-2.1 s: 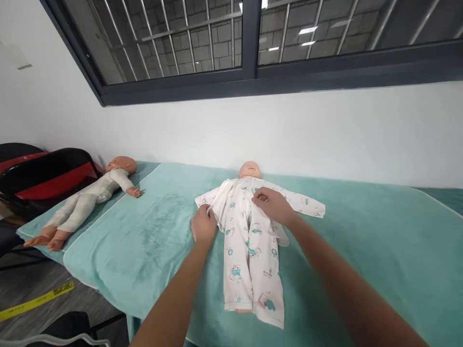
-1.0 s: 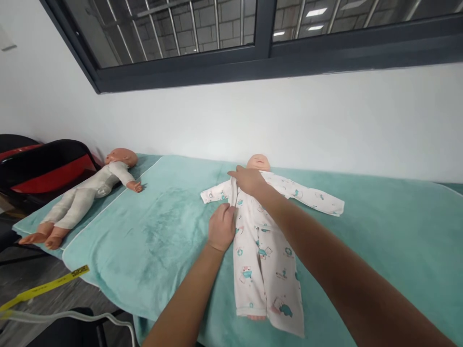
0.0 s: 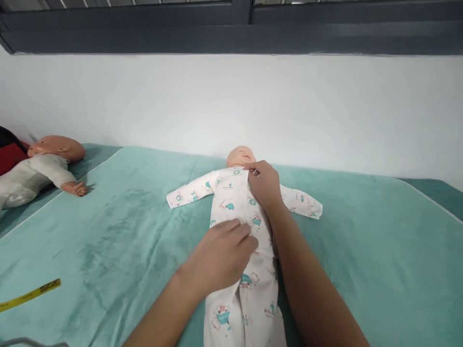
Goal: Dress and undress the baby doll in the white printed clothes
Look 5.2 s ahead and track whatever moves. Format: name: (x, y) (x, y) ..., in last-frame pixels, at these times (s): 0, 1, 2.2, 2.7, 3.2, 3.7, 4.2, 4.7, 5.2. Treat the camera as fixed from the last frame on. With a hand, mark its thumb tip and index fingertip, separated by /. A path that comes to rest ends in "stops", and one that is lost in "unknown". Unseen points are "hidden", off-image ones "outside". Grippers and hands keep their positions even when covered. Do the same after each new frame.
left hand: (243, 244)/(246, 253) (237, 170)/(241, 170) (238, 164)/(238, 169) (235, 170)/(237, 166) (232, 172)/(236, 166) (234, 168)/(236, 163) (234, 171)/(238, 165) stops
right hand: (249, 173)/(244, 172) (247, 172)/(246, 176) (237, 173)/(232, 177) (238, 176)/(234, 177) (238, 175)/(237, 176) (240, 172)/(237, 170) (244, 172)/(239, 170) stops

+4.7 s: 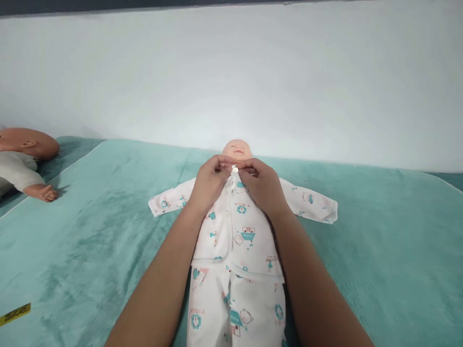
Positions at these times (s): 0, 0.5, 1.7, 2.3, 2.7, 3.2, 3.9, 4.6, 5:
left hand: (233, 170)/(235, 164) (228, 169)/(235, 168) (225, 170)/(236, 168) (226, 184)/(233, 186) (226, 185)/(226, 191) (228, 195)/(230, 194) (228, 190)/(229, 190) stops
right hand: (243, 174)/(237, 170) (245, 173)/(237, 169) (246, 171)/(241, 169) (248, 168)/(247, 166) (235, 201)/(239, 199) (240, 201)/(246, 208) (236, 196)/(239, 199) (241, 195)/(236, 192) (243, 190)/(241, 185)

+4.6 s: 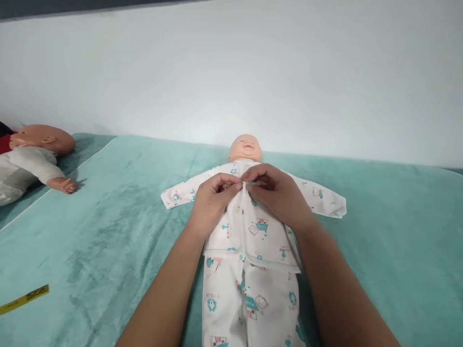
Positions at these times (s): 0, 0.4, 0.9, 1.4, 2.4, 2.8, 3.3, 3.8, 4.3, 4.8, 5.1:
left hand: (242, 185)/(242, 185) (241, 183)/(241, 183) (241, 187)/(243, 186) (240, 186)/(242, 183) (239, 189)/(239, 184) (241, 186)/(237, 182) (243, 186)/(245, 182) (239, 189)/(243, 179) (237, 185)/(242, 179) (230, 187)/(239, 190) (236, 200)/(237, 202)
right hand: (252, 187)/(247, 184) (254, 183)/(252, 178) (252, 191)/(250, 181) (250, 191)/(248, 183) (248, 191)/(244, 185) (250, 190)/(245, 182) (245, 187)/(247, 182) (249, 187)/(246, 182) (250, 186)/(245, 181) (247, 185)/(248, 180) (247, 194)/(260, 204)

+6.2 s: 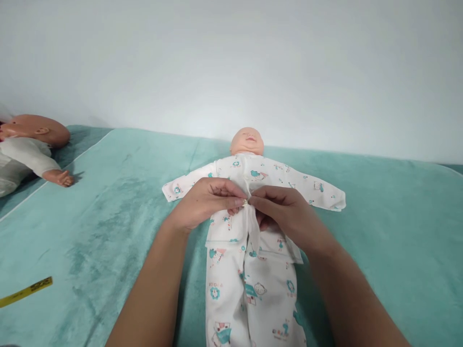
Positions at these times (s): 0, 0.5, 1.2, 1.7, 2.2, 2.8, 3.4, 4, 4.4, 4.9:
left hand: (246, 202)/(246, 201) (248, 203)/(244, 201) (247, 202)/(239, 203) (247, 204)/(240, 205) (237, 210)/(244, 198) (245, 201)/(243, 196) (219, 171)/(218, 185) (198, 187)/(195, 175) (171, 196)/(163, 187) (160, 196)/(167, 186)
right hand: (249, 198)/(256, 215) (251, 202)/(250, 214) (249, 209)/(249, 211) (246, 214)/(251, 212) (248, 216)/(252, 211) (250, 205)/(252, 203) (249, 228)/(244, 238) (295, 184)/(295, 174) (332, 196)/(339, 190) (357, 192)/(350, 183)

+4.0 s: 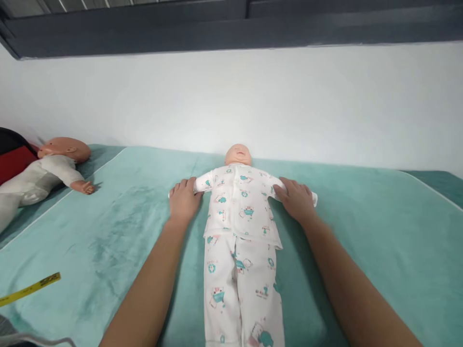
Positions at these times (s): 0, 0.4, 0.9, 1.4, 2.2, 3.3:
left hand: (199, 192)/(196, 183) (176, 199)/(170, 192) (167, 198)/(173, 191) (166, 200)/(167, 190) (175, 199)/(175, 190) (171, 203)/(170, 189)
right hand: (277, 189)/(279, 181) (308, 197)/(315, 193) (323, 192)/(320, 186) (317, 197)/(312, 190) (276, 204)/(273, 183) (272, 202)/(271, 183)

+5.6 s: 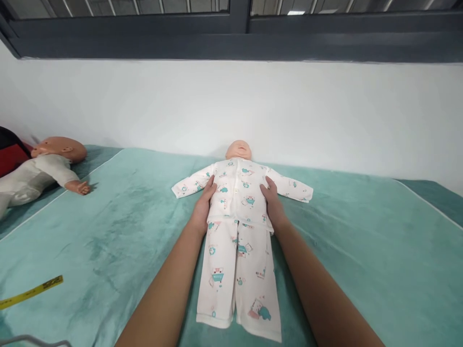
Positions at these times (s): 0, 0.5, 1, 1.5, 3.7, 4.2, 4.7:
left hand: (218, 184)/(215, 175) (217, 183)/(213, 176) (216, 192)/(218, 184) (223, 213)/(220, 202) outside unknown
right hand: (262, 185)/(266, 178) (260, 182)/(264, 176) (262, 195)/(264, 186) (262, 208)/(262, 193) (294, 309)/(283, 282) (294, 309)/(282, 285) (307, 311)/(292, 281)

